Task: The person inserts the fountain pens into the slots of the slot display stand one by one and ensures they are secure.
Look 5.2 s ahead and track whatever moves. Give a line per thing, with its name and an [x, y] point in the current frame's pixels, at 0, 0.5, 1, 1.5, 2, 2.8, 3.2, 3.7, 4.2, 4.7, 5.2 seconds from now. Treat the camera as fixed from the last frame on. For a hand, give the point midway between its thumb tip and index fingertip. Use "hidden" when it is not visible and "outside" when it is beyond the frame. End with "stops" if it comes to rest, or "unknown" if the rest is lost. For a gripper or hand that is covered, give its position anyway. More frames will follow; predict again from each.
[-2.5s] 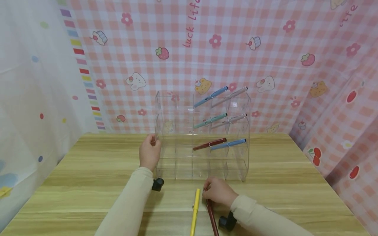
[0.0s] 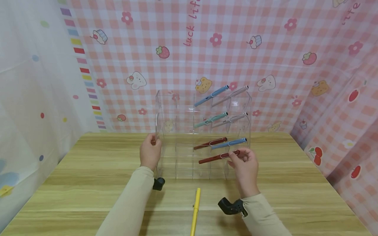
dark red fountain pen: [220, 157] [214, 159] [211, 163] [211, 164] stops
right hand: [230, 150] [223, 154] [219, 157] [218, 159] [218, 162] [219, 173] [208, 182] [197, 188] [193, 191] [194, 193] [196, 191]

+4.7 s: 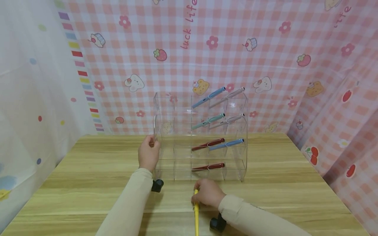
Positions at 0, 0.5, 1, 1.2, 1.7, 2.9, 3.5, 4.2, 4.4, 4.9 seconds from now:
yellow fountain pen: [197, 214] [201, 214] [202, 212] [204, 211] [213, 208] [240, 171] [243, 158] [232, 162] [230, 163] [228, 165]
right hand: [192, 194] [194, 192] [196, 190] [198, 188] [209, 182] [248, 153] [253, 148] [240, 156] [237, 157] [234, 160]

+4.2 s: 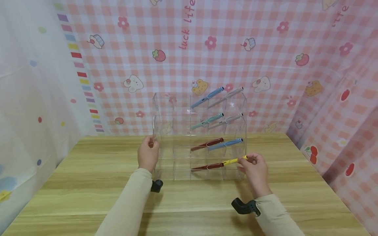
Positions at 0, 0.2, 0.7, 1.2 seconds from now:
right hand: [239, 155] [237, 157] [233, 160] [234, 162]

